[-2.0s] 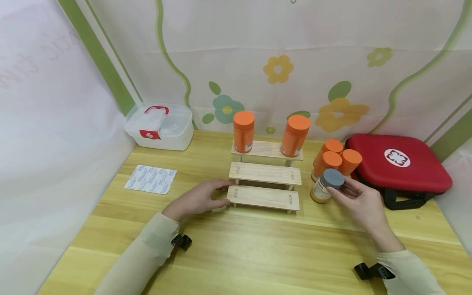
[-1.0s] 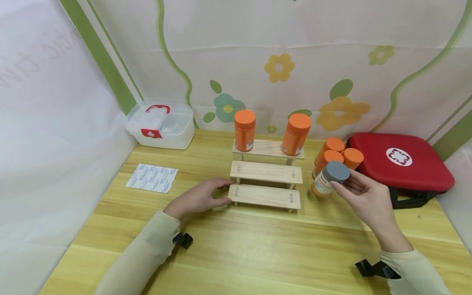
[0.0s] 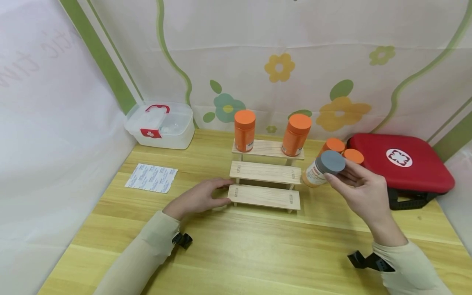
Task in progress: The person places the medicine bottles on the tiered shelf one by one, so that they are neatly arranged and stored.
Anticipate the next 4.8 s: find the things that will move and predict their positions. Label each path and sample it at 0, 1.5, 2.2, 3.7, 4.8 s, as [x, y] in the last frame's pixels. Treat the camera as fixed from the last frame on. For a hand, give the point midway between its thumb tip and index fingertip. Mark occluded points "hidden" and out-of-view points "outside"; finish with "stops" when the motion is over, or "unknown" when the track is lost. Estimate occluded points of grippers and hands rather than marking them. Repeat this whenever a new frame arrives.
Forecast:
gray-capped medicine bottle: [323, 169] [291, 162] [271, 161] [246, 158] [244, 157]
right hand: [332, 169] [300, 162] [278, 158] [250, 155] [243, 156]

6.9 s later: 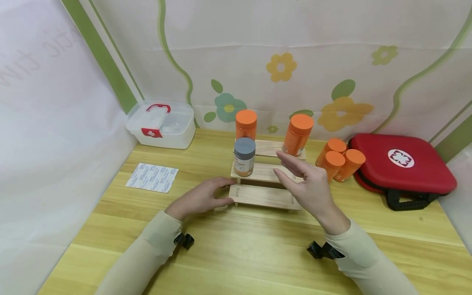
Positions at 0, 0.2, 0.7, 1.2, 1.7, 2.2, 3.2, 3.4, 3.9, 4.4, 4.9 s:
right hand: [278, 164] [283, 166] [303, 170] [322, 173] [339, 174] [347, 172] [339, 166] [335, 164] [331, 163] stops

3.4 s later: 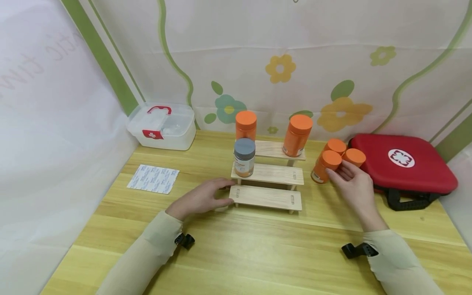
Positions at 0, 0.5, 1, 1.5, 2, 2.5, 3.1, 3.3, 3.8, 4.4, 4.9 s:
right hand: [335, 164] [331, 163] [330, 164] [330, 165] [330, 166] [331, 166] [336, 167] [338, 167] [341, 167] [345, 165] [346, 164]

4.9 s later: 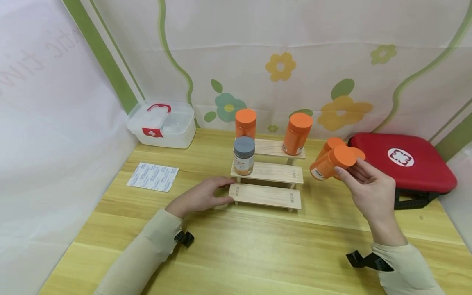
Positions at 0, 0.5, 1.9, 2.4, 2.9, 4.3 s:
orange medicine bottle: [333, 163] [330, 161] [306, 160] [300, 161] [296, 160] [296, 161]
right hand: [345, 163] [341, 162] [316, 160] [308, 160] [302, 158] [306, 160]

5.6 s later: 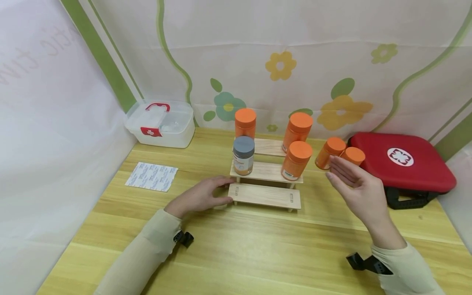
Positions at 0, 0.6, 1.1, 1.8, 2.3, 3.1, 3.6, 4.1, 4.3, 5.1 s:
orange medicine bottle: [353, 157] [353, 157] [353, 157] [353, 157] [353, 157] [346, 162] stops
right hand: [332, 168] [346, 168] [354, 168] [364, 167] [361, 162] [357, 158] stops

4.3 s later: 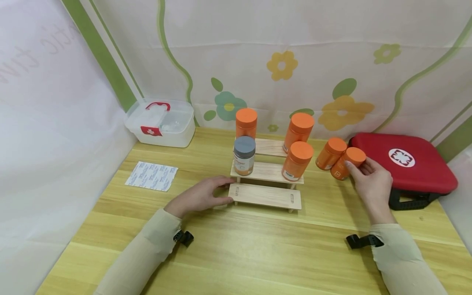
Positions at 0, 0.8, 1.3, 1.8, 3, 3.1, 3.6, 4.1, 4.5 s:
orange medicine bottle: [348, 164] [347, 165] [349, 166] [351, 168] [352, 170] [351, 171] [349, 173] [344, 177] [341, 179]
right hand: [356, 158] [355, 160] [358, 161] [361, 163] [364, 168] [364, 169] [362, 173] [357, 175] [353, 178]

